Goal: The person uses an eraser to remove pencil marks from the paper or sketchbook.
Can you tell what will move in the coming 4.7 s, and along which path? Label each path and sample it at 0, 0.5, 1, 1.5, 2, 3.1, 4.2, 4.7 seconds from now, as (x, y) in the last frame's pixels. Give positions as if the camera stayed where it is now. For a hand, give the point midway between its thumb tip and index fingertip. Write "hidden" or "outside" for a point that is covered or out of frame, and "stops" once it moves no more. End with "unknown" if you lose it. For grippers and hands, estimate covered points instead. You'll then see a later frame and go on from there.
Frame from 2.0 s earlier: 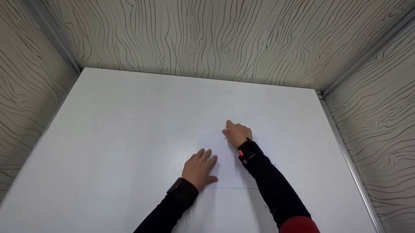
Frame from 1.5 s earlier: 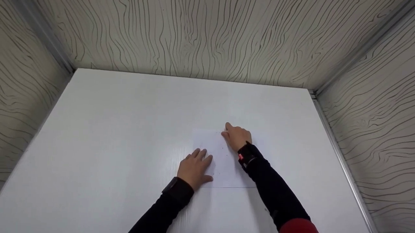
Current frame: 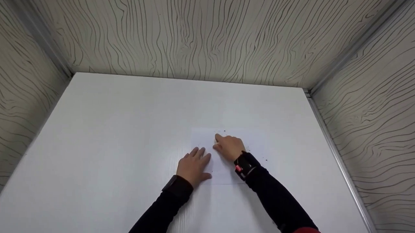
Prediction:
small white eraser: (223, 139) (229, 139) (234, 139) (221, 143) (209, 141) hidden (226, 147) (231, 147)
left hand: (215, 170) (215, 170) (212, 170) (210, 175) stops

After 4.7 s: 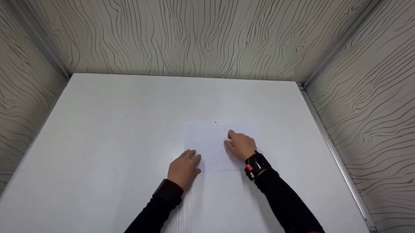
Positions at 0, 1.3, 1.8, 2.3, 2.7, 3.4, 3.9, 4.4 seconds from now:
white sheet of paper: (220, 145) (220, 145) (220, 145) (220, 145) (216, 145) (215, 146) (215, 144) (216, 135)
small white eraser: (227, 139) (273, 142) (274, 143) (275, 145) (275, 145) (275, 145) (275, 145) hidden
left hand: (204, 168) (197, 167) (190, 159) (185, 151) (184, 149) (188, 155) (187, 149) (191, 146)
right hand: (232, 147) (280, 147) (265, 145) (252, 149) (251, 149) (250, 149) (251, 147) (264, 140)

